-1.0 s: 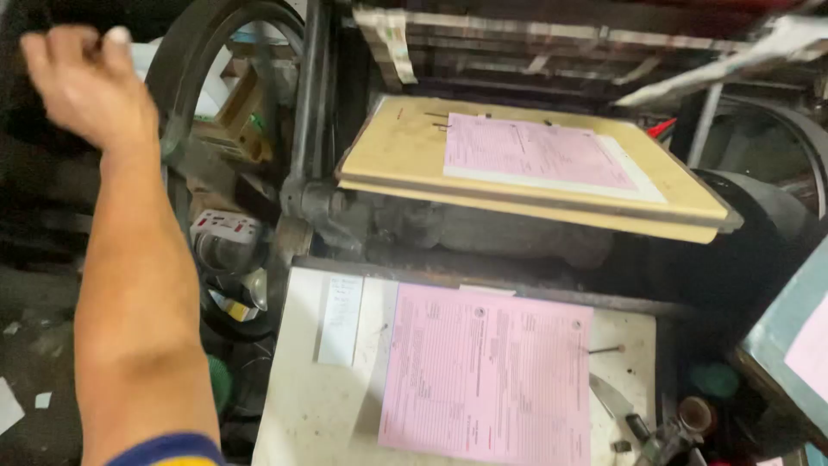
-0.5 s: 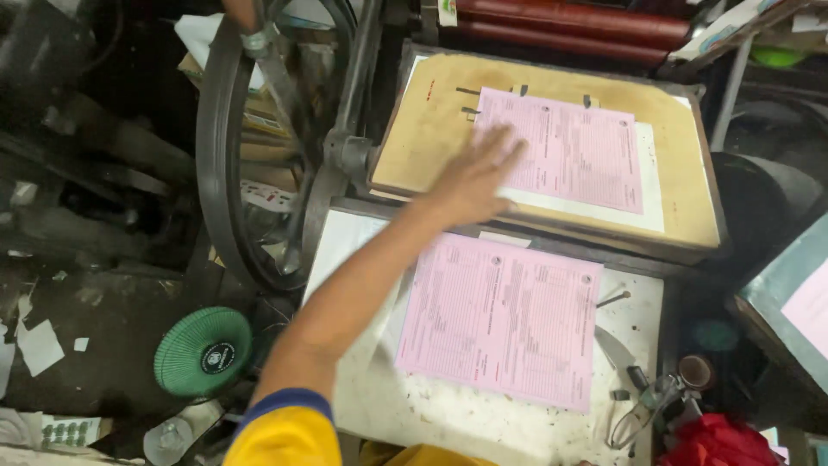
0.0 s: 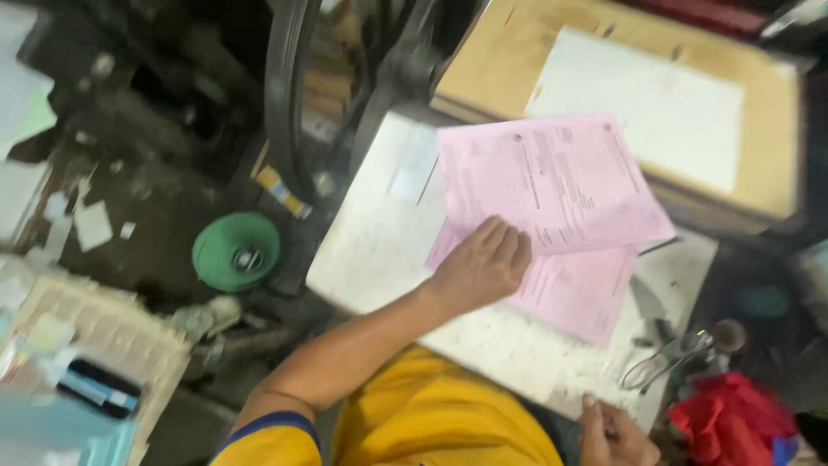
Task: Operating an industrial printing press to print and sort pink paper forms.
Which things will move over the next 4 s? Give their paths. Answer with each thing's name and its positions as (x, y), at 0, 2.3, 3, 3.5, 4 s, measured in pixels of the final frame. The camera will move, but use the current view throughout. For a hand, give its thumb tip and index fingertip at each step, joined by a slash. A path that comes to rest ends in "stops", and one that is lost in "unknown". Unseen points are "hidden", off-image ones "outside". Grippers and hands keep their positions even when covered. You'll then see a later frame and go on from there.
pink printed form: (546, 184) (539, 242) stops
eyeglasses: (662, 362) hidden (670, 363) (667, 406) (520, 385)
left hand: (511, 257)/(517, 236) (200, 361)/(193, 360) (338, 278)/(335, 272) (546, 441)/(551, 396) (518, 435)/(533, 383)

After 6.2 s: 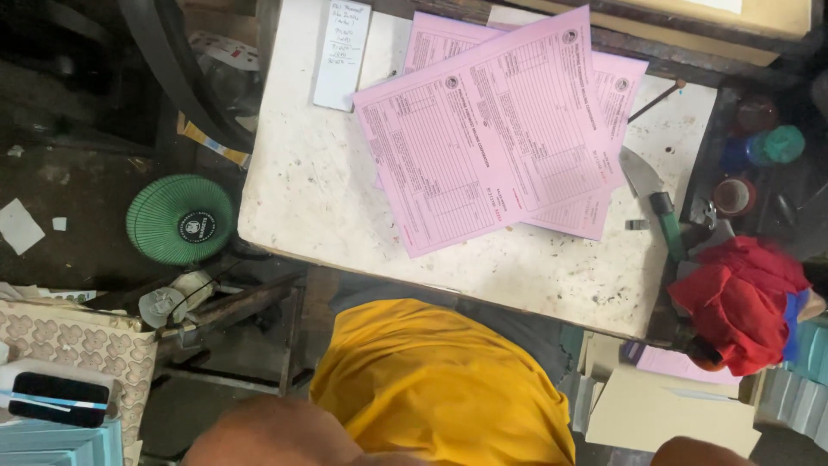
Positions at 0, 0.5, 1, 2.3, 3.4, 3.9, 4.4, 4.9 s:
pink printed form: (486, 132) (486, 132) (486, 132) (490, 123) (494, 133) (499, 122) (501, 123) (502, 130)

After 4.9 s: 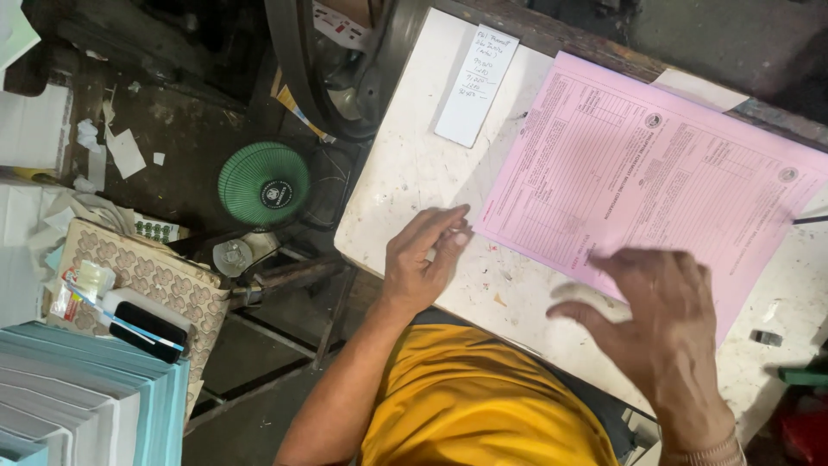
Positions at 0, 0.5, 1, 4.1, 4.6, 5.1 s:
left hand: (466, 233)/(465, 205) (505, 254)/(485, 192) (516, 257)/(506, 197) outside unknown
right hand: (560, 302)/(604, 260) (619, 396)/(628, 385) (627, 361)/(651, 346) outside outside outside

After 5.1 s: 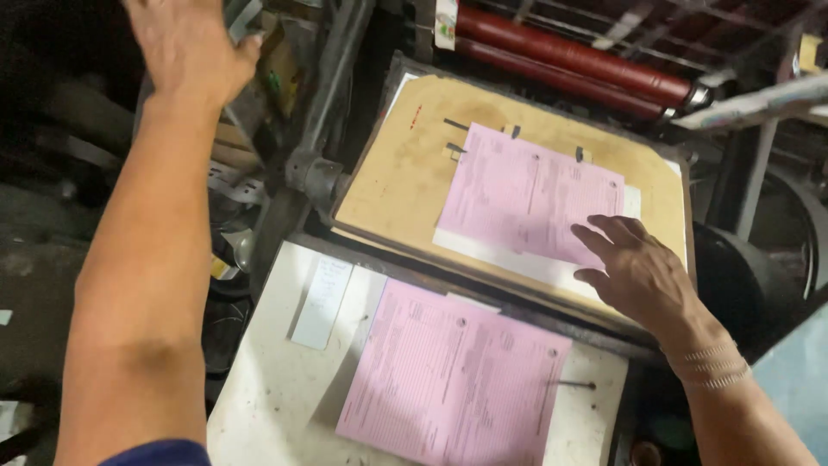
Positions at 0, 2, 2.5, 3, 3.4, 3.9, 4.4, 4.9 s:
pink printed form: (533, 197) (573, 167) (573, 167) (539, 282) (489, 373) (480, 378) (479, 367) (477, 379)

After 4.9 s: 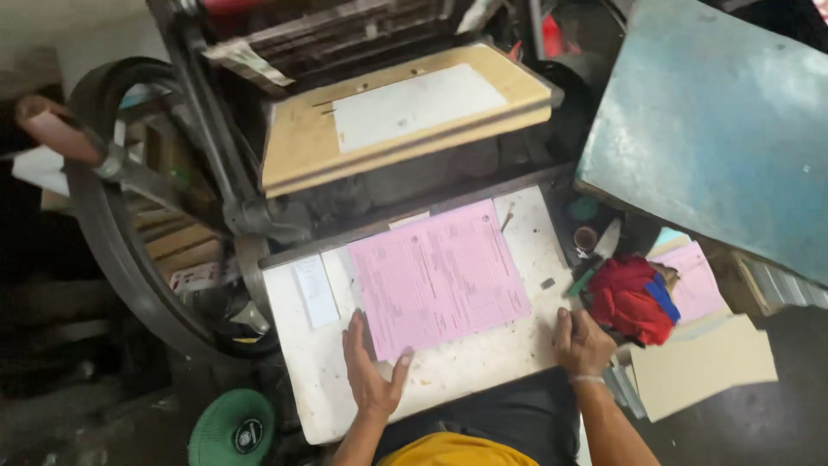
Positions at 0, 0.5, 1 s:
left hand: (407, 346)/(356, 314) (398, 358)/(358, 324) outside/(504, 450)

